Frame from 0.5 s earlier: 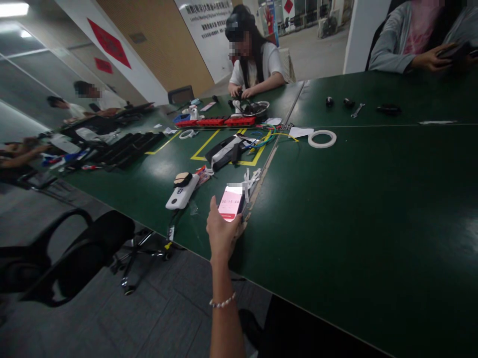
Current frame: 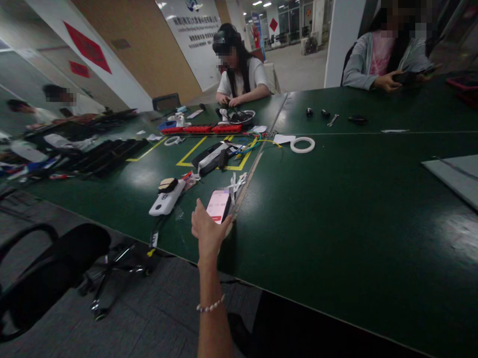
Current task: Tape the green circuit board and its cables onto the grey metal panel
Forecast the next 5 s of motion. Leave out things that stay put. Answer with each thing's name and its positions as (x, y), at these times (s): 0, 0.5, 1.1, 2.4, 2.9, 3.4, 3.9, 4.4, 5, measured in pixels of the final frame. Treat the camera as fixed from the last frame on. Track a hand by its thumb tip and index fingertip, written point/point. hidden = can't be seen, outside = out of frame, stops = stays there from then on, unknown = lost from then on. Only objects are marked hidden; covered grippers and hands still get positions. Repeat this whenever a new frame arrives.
grey metal panel: (459, 179) outside (409, 223) (383, 227) stops
left hand: (230, 214)/(198, 200) (323, 235)/(321, 206) (360, 240)/(375, 216) (345, 242)/(345, 213) unknown

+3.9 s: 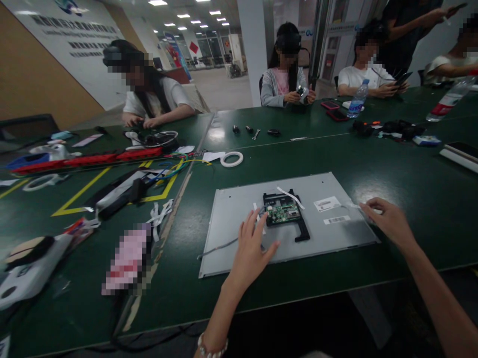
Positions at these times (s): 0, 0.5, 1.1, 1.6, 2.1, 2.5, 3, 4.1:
white tape strip: (354, 206) (326, 237) (336, 216) (339, 217) (293, 259) (280, 283) (279, 264) (305, 227)
left hand: (275, 240)/(270, 214) (322, 234)/(322, 246) (302, 228)/(302, 241) (309, 246)/(308, 257) (314, 243)/(327, 233) (283, 231)/(307, 227) (256, 226)/(280, 221) (313, 255)/(303, 230)
right hand: (362, 206)/(365, 210) (343, 234)/(347, 238) (350, 220)/(353, 223) (353, 218)/(355, 224) (316, 251)/(322, 260) (307, 256)/(313, 265) (311, 249)/(315, 256) (316, 227)/(310, 215)

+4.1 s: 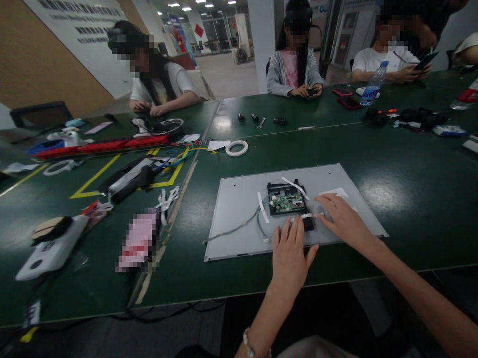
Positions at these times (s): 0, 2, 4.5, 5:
green circuit board in black bracket with cables: (287, 201) (287, 201) hidden (442, 107)
thin-framed eyeglasses: hidden (317, 331) (99, 258) (99, 258)
left hand: (315, 246)/(305, 220) (257, 336)/(271, 319) (281, 187)/(284, 185) (285, 193)/(288, 195)
right hand: (319, 218)/(314, 206) (388, 329)/(366, 329) unknown

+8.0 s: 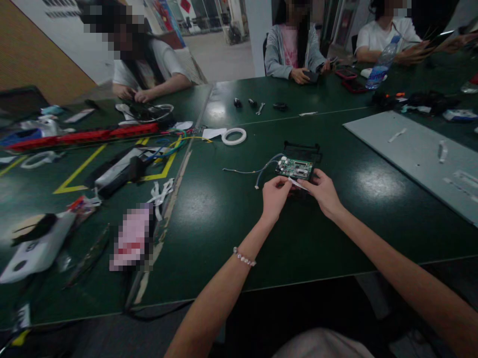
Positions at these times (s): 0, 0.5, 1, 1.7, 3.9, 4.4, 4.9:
green circuit board in black bracket with cables: (296, 168) (295, 168) (283, 172) (267, 169) (274, 174) (273, 171) (273, 168)
white tape strip: (297, 184) (296, 186) (280, 189) (273, 177) (250, 206) stops
white tape strip: (397, 135) (397, 135) (397, 135) (397, 135) (341, 118) (251, 191) (246, 188)
left hand: (292, 182)/(294, 183) (290, 181)/(292, 184) (276, 170)/(284, 175) (264, 168)/(267, 171) (269, 171)/(272, 173) unknown
right hand: (299, 181)/(303, 171) (298, 183)/(301, 172) (281, 186)/(284, 176) (285, 182)/(284, 186) (345, 123)/(340, 118) (253, 188)/(243, 177) (252, 187)/(243, 183)

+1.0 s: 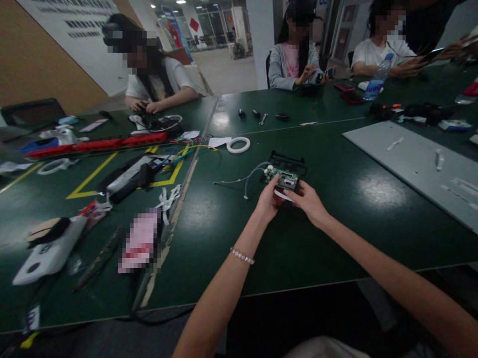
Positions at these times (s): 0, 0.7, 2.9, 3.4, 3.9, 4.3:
green circuit board in black bracket with cables: (285, 179) (270, 175) (277, 181) (276, 178) stops
white tape strip: (283, 195) (277, 183) (254, 211) stops
white tape strip: (395, 144) (395, 144) (339, 128) (255, 197) stops
left hand: (279, 176)/(286, 182) (268, 174)/(270, 177) (272, 177)/(275, 179) unknown
right hand: (284, 192)/(286, 182) (288, 188)/(287, 191) (343, 133)/(339, 129) (257, 194)/(248, 183) (257, 193)/(248, 188) (262, 194)/(253, 175)

